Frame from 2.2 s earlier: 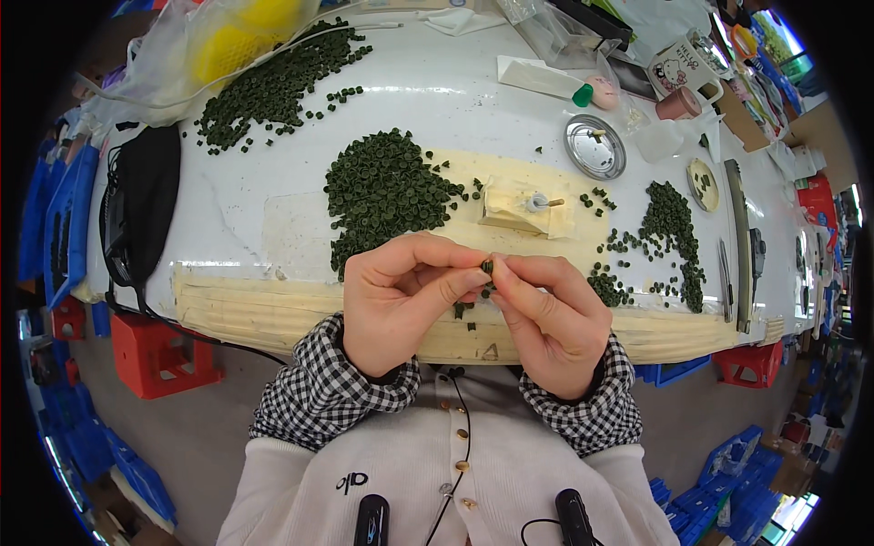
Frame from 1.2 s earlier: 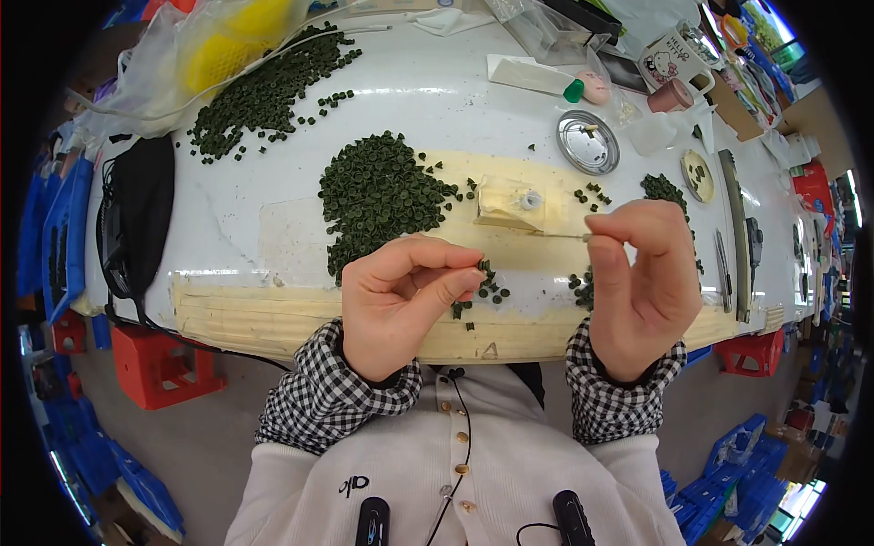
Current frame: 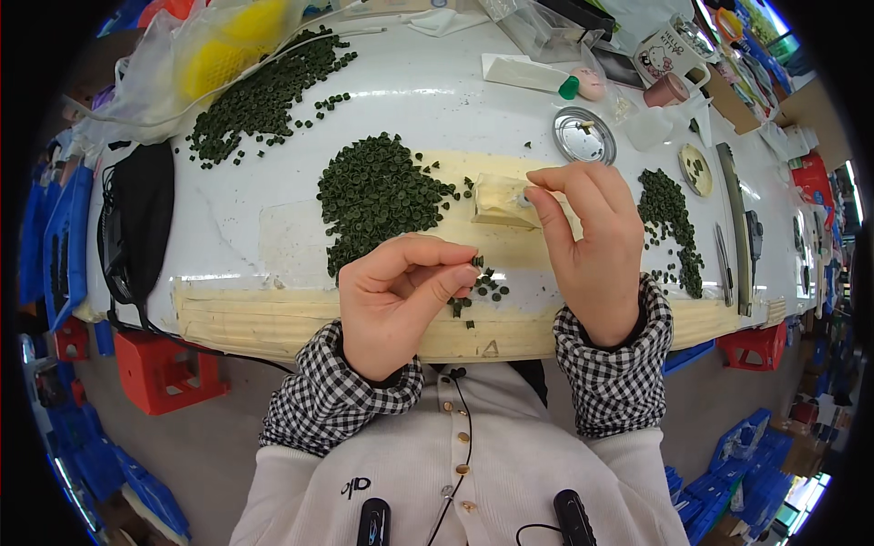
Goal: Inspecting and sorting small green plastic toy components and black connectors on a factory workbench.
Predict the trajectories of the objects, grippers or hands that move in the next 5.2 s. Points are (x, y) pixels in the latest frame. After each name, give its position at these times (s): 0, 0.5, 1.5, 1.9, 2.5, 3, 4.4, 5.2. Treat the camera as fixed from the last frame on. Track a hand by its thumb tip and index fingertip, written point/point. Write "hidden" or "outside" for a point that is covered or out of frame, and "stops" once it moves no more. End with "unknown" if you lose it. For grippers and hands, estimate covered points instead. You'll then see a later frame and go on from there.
left hand: (460, 271)/(465, 253) (457, 272)/(462, 246) (463, 282)/(470, 257) (464, 282)/(470, 257) (408, 301)/(416, 287) (364, 288)/(366, 276) (482, 284)/(496, 254) (474, 279)/(481, 258)
right hand: (544, 193)/(548, 175) (494, 295)/(482, 254) (502, 297)/(487, 261) (501, 299)/(487, 261) (583, 280)/(588, 269) (577, 274)/(589, 268) (513, 279)/(520, 263) (505, 289)/(503, 261)

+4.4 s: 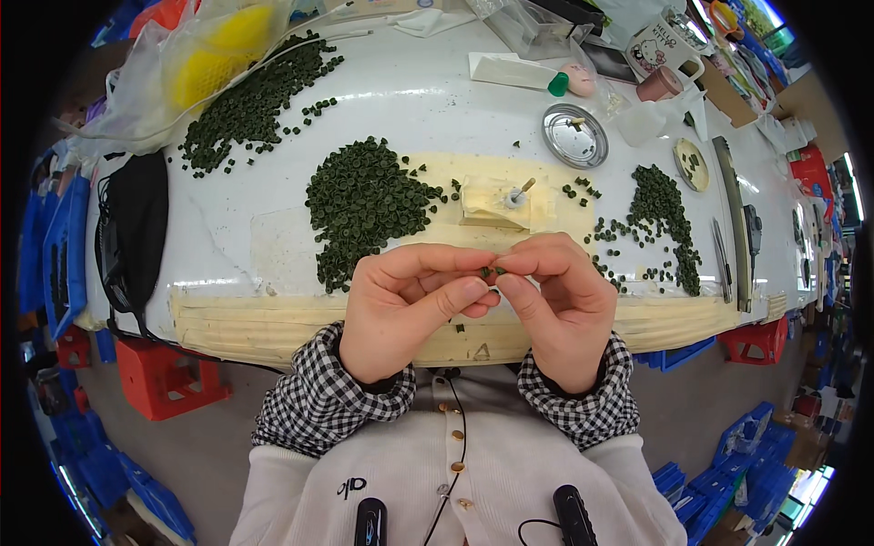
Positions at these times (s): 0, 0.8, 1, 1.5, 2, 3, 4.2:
wood-handled glue needle: (527, 186) (527, 186) (527, 186) (527, 186) (527, 186) (527, 186) (508, 249)
left hand: (469, 287)/(483, 257) (461, 282)/(467, 261) (460, 290)/(467, 261) (464, 286)/(466, 259) (465, 288)/(468, 261) (464, 285)/(470, 263) (457, 281)/(463, 260)
right hand: (501, 282)/(507, 265) (493, 291)/(489, 264) (489, 298)/(479, 271) (492, 298)/(485, 266) (492, 300)/(485, 267) (494, 298)/(482, 269) (541, 227)/(527, 218)

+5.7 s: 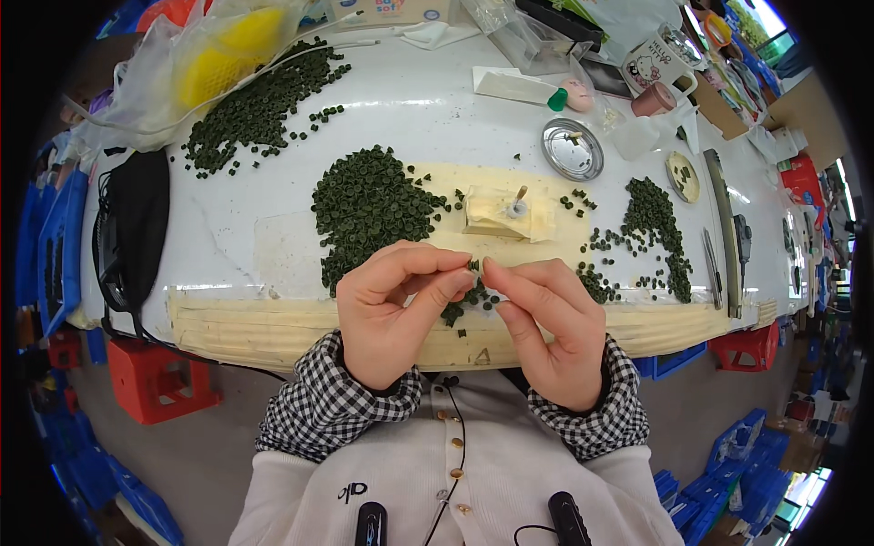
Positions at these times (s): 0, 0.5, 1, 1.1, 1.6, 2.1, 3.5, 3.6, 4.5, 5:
left hand: (458, 281)/(462, 259) (460, 284)/(465, 266) (439, 291)/(446, 275) (418, 305)/(426, 292) (366, 278)/(362, 271) (387, 286)/(383, 276) (430, 286)/(432, 273) (431, 282)/(433, 262) (411, 261)/(416, 236) (472, 282)/(482, 253)
right hand: (501, 307)/(491, 264) (500, 306)/(485, 269) (557, 283)/(557, 255) (570, 283)/(572, 266) (562, 291)/(570, 289) (537, 293)/(532, 276) (529, 270)/(531, 255) (528, 267)/(532, 252) (519, 267)/(521, 247) (514, 284)/(512, 259)

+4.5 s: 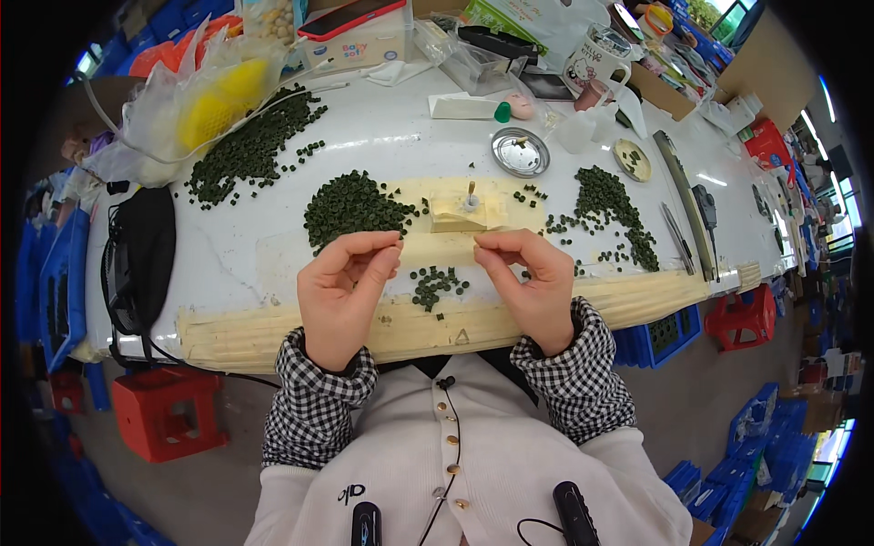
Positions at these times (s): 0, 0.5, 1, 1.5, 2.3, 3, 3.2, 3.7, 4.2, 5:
tiny green plastic cap: hidden (475, 257) (468, 255) (459, 252) (453, 260) hidden hidden hidden hidden hidden
left hand: (389, 255)/(391, 236) (441, 266)/(447, 243) (434, 265)/(440, 246) (431, 268)/(436, 247) (439, 283)/(440, 262) (435, 277)/(441, 253) (432, 271)/(433, 246) (433, 271)/(436, 252) (438, 276)/(441, 258) (431, 270)/(432, 251)
right hand: (483, 254)/(482, 237) (478, 267)/(473, 245) (474, 261)/(465, 241) (470, 262)/(468, 245) (462, 268)/(463, 254) (467, 272)/(460, 247) (463, 274)/(454, 247) (463, 280)/(453, 249) (465, 286)/(452, 257) (487, 192)/(491, 177)

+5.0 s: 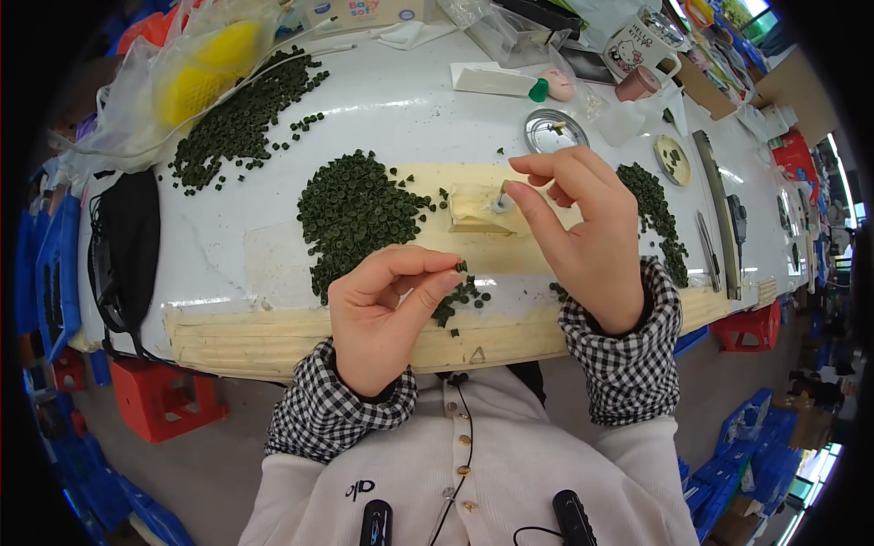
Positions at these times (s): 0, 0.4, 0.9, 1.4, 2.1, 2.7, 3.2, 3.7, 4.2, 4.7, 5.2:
wood-handled glue needle: (505, 188) (535, 187) (487, 258) (519, 207) (499, 190) stops
right hand: (521, 192)/(527, 174) (555, 178)/(562, 172) (508, 237)/(501, 231) (537, 193)/(538, 192) (490, 299)/(477, 256) (482, 312)/(469, 269) outside outside unknown

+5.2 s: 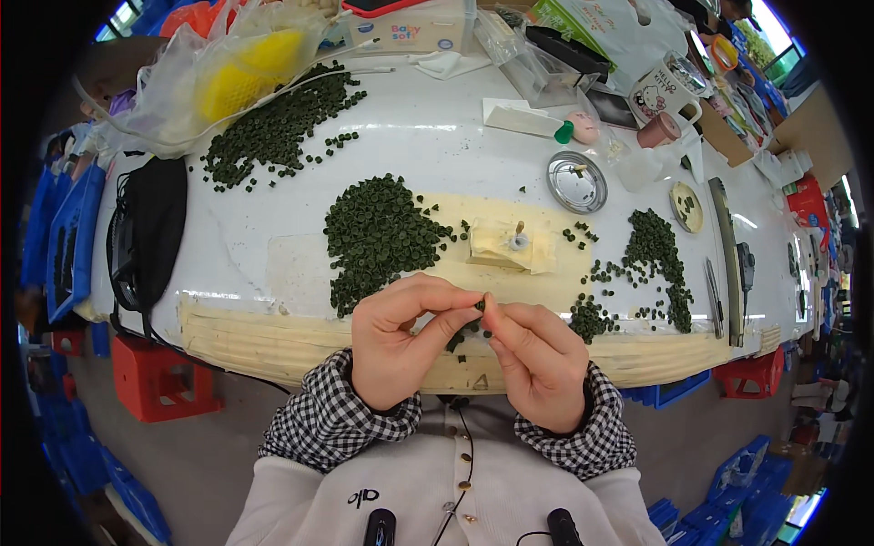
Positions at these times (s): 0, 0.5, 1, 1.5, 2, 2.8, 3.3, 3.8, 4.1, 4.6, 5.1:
right hand: (493, 337)/(487, 299) (494, 334)/(487, 292) (496, 336)/(488, 295) (506, 338)/(494, 299) (500, 339)/(495, 305) (493, 325)/(491, 287) (511, 333)/(496, 285) (498, 330)/(488, 298) (498, 331)/(491, 298) stops

